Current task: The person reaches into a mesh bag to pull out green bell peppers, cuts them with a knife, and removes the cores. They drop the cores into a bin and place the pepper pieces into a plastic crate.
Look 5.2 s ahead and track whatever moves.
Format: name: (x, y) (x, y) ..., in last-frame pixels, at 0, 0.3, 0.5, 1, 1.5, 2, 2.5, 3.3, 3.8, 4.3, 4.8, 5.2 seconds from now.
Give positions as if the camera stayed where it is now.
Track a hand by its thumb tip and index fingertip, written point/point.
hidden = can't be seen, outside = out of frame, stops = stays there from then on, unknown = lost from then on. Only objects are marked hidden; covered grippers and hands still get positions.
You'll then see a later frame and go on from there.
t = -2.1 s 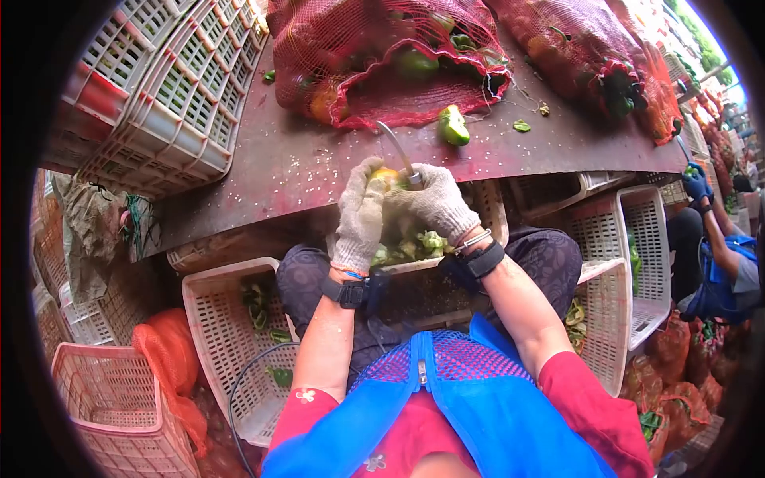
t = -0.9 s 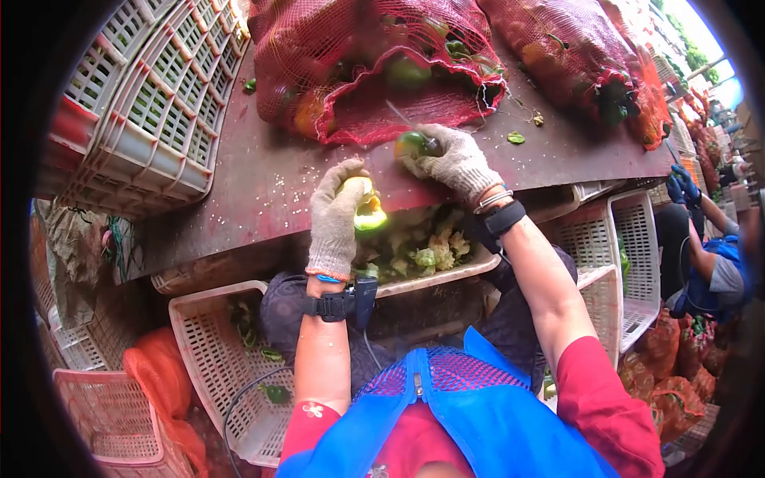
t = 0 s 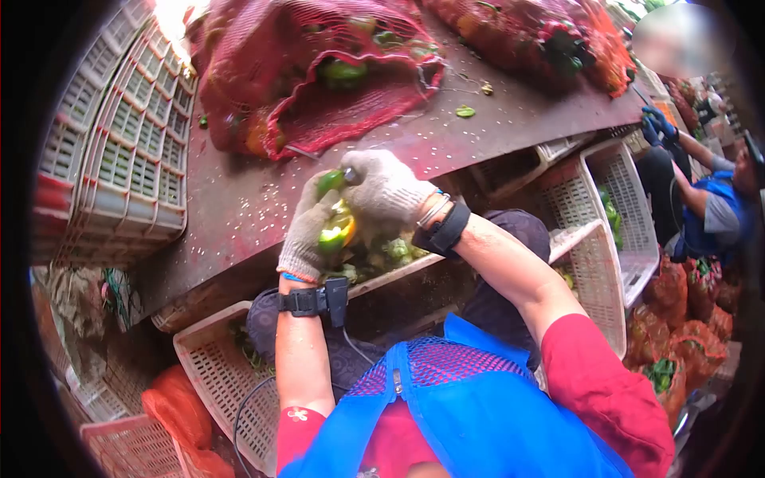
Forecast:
curved knife: (320, 161) (362, 203) (418, 168) (381, 187) (445, 147) (423, 147) (366, 129) (379, 151) (408, 177) (370, 228) (412, 183) (455, 157)
orange-green pepper half: (338, 229) (347, 271) (337, 280) (647, 310) hidden hidden hidden hidden hidden hidden hidden hidden
green pepper half: (331, 184) (353, 227) (346, 237) (672, 289) hidden hidden hidden hidden hidden hidden hidden hidden
yellow-green bell pepper: hidden hidden hidden hidden (249, 135) (321, 172) (355, 182) (358, 169) (319, 166) (578, 272) (561, 282) (561, 282)
left hand: (332, 190)/(337, 173) (345, 230)/(352, 214) (326, 253)/(350, 237) (598, 248)/(590, 193) (271, 132)/(249, 108) (343, 171)/(332, 146) (344, 186)/(341, 160) (351, 192)/(328, 166) (311, 183)/(295, 163) (438, 159)/(435, 118) (372, 83)/(350, 58) (373, 70)/(322, 68)
right hand: (345, 193)/(347, 177) (368, 234)/(369, 224) (392, 205)/(393, 212) (378, 218)/(381, 212) (420, 168)/(415, 167) (393, 178)/(403, 165) (358, 157)/(370, 155) (364, 183)/(364, 187) (387, 212)/(392, 211) (366, 248)/(378, 238) (388, 204)/(391, 197) (419, 176)/(420, 173)

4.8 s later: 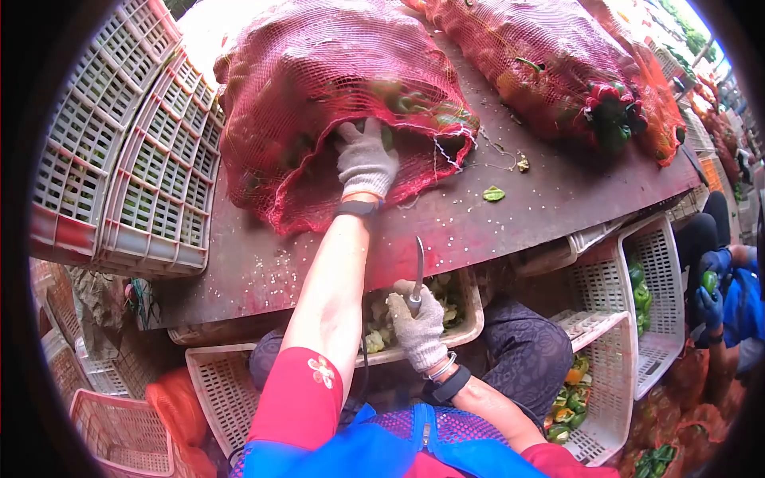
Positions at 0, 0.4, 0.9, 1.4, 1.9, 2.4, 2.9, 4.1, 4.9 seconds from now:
curved knife: (420, 277) (468, 257) (459, 254) (419, 247) (360, 241) (358, 179) (366, 232) (347, 246) (360, 251)
green bell pepper: hidden (379, 146) (387, 170) (330, 247) (339, 256) (329, 248) (340, 246) (329, 283) hidden
left hand: (393, 156)/(371, 124) (392, 144)/(339, 135) (404, 187)/(371, 157) (331, 247)/(329, 228) (341, 270)/(324, 243) (320, 271)/(314, 248) (231, 307)/(224, 283) (332, 286)/(321, 260) (243, 325)/(228, 293)
right hand: (391, 298)/(397, 288) (424, 276)/(428, 270) (421, 275)/(426, 269) (378, 281)/(397, 261) (352, 271)/(364, 241) (358, 208)/(366, 210) (354, 244)/(361, 239) (335, 289)/(337, 282) (363, 290)/(379, 268)

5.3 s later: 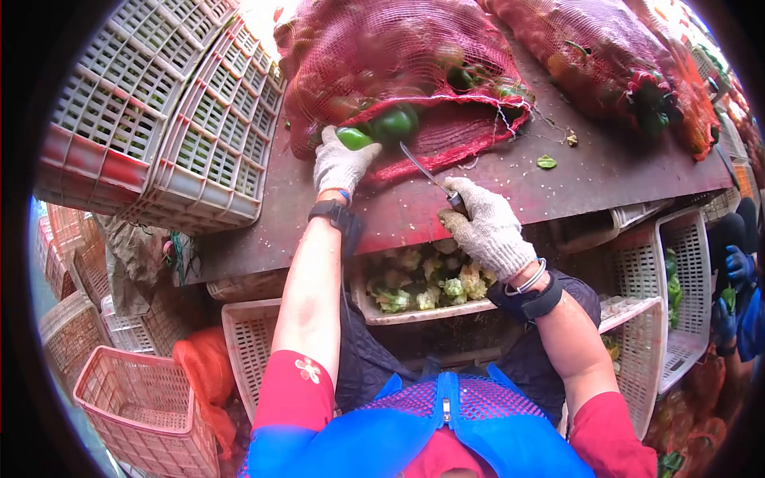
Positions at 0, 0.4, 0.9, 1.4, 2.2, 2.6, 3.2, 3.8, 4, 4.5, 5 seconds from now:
curved knife: (433, 179) (426, 190) (396, 219) (422, 200) (437, 163) (356, 225) (435, 214) (441, 191) (423, 211) (456, 189) (470, 159)
green bell pepper: (354, 140) (394, 209) (378, 209) (381, 210) (415, 196) (372, 257) (401, 229) (384, 220) (337, 222) (277, 346) hidden
dark green bell pepper: (396, 123) (396, 123) (396, 123) (396, 123) (396, 123) (396, 123) (396, 123) (396, 123) (396, 123) (396, 123) (444, 113)
pale pepper core: hidden hidden hidden hidden hidden hidden hidden (412, 248) (416, 244) (435, 217) (437, 207)
left hand: (375, 151)/(329, 130) (413, 229)/(373, 188) (380, 227)/(356, 200) (380, 228)/(357, 198) (330, 244)/(325, 212) (308, 286)/(283, 241) (411, 241)/(382, 213) (342, 218)/(371, 203) (295, 228)/(311, 205) (264, 311)/(247, 287) (447, 134)/(440, 93)
right hand: (445, 215)/(450, 189) (426, 226)/(438, 221) (407, 251)/(416, 241) (409, 237)/(433, 227) (420, 191)/(428, 185) (379, 249)/(368, 216) (413, 240)/(415, 240) (418, 242)/(413, 234) (414, 258)/(428, 248) (438, 228)/(443, 223) (445, 184)/(451, 176)

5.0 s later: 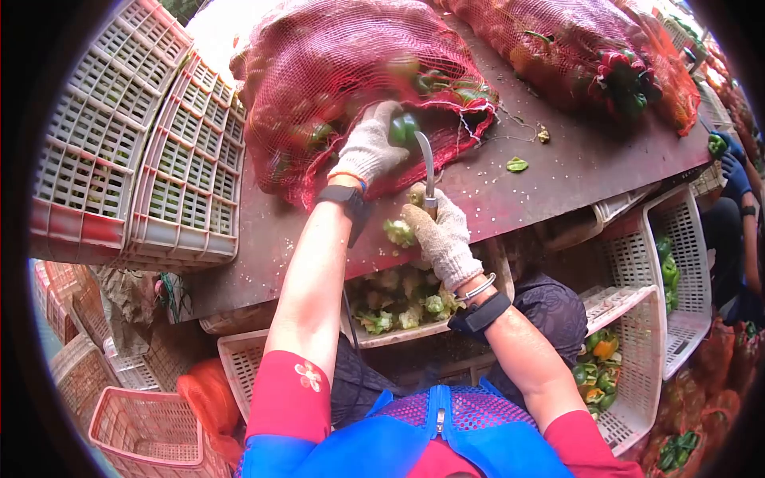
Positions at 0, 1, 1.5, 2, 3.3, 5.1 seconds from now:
curved knife: (429, 177) (394, 252) (368, 200) (392, 160) (394, 253) (422, 212)
dark green bell pepper: (403, 128) (377, 234) (368, 233) (376, 234) (364, 229) (361, 241)
left hand: (406, 151)/(394, 108) (361, 238)/(352, 225) (359, 244)/(346, 228) (355, 261)/(346, 235) (342, 227)/(337, 224) (362, 248)/(358, 233)
right hand: (404, 208)/(412, 197) (413, 275)/(415, 265) (351, 248)/(376, 213) (376, 200)/(393, 191) (391, 281)/(408, 272) (383, 238)/(385, 240)

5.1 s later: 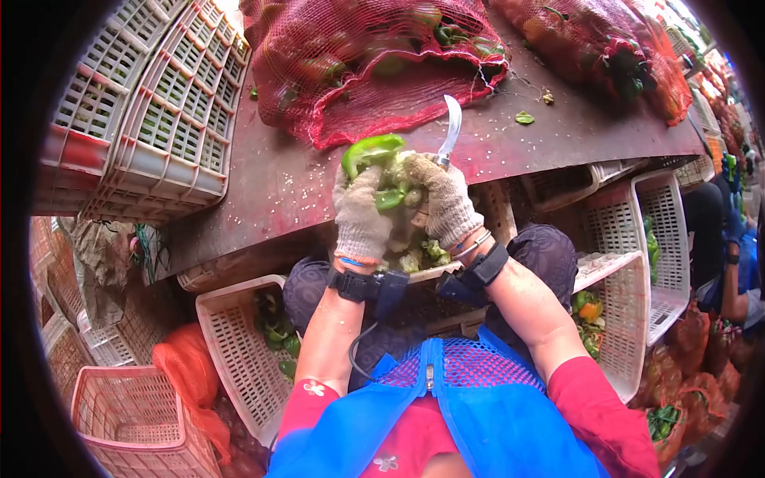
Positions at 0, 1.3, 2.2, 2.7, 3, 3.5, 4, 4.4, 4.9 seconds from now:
curved knife: (451, 137) (494, 120) (425, 167) (394, 172) (447, 184) (402, 101) (457, 111) (378, 158) (410, 185)
green bell pepper: hidden (334, 63) (373, 172) (374, 169) (376, 169) (373, 171) (361, 200) (356, 203) (363, 193)
left hand: (385, 170)/(382, 154) (377, 87)/(360, 57) (366, 173)/(353, 165) (359, 165)/(350, 163) (374, 174)/(349, 151) (382, 197)/(351, 180) (368, 211)/(347, 196) (375, 211)/(342, 185) (366, 201)/(345, 165)
right hand: (409, 159)/(408, 163) (463, 153)/(459, 152) (422, 204)/(434, 189) (408, 209)/(414, 203) (442, 219)/(454, 211) (381, 139)/(409, 126) (415, 133)/(417, 131) (375, 191)/(392, 180) (422, 213)/(428, 202)

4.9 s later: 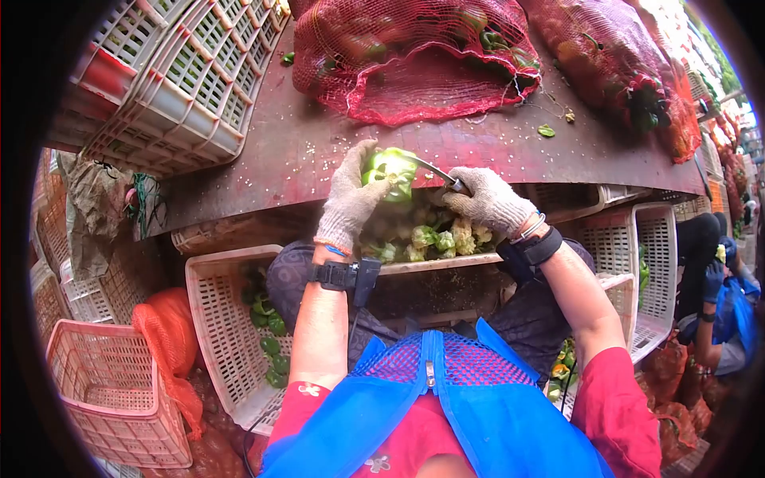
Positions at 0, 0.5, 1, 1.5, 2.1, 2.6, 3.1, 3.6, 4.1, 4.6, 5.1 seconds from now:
curved knife: (438, 173) (438, 186) (431, 145) (460, 141) (498, 133) (521, 132) (507, 125) (448, 113) (451, 140) (494, 143) (451, 113)
green bell pepper: (390, 173) (390, 174) (404, 173) (373, 180) hidden hidden hidden hidden hidden hidden hidden
long green bell pepper: hidden hidden hidden hidden hidden (381, 43) (401, 104) (420, 155) (430, 158) (441, 155) (414, 170)
pale pepper core: hidden hidden hidden (439, 165) (489, 154) (508, 142) (500, 147) hidden hidden hidden hidden
left hand: (392, 181)/(375, 143) (381, 181)/(374, 144) (399, 191)/(387, 151) (367, 205)/(349, 148) (383, 119)/(389, 99) (393, 54)/(368, 42) (404, 132)/(390, 95) (421, 152)/(396, 123) (433, 156)/(404, 136) (437, 149)/(410, 121) (401, 175)/(380, 154)
right hand: (446, 201)/(451, 193) (460, 205)/(461, 203) (404, 178)/(408, 176) (425, 173)/(440, 169) (478, 163)/(482, 160) (501, 155)/(501, 148) (487, 155)/(492, 154) (434, 145)/(441, 133) (455, 170)/(468, 171) (478, 173)/(497, 177) (437, 135)/(460, 140)

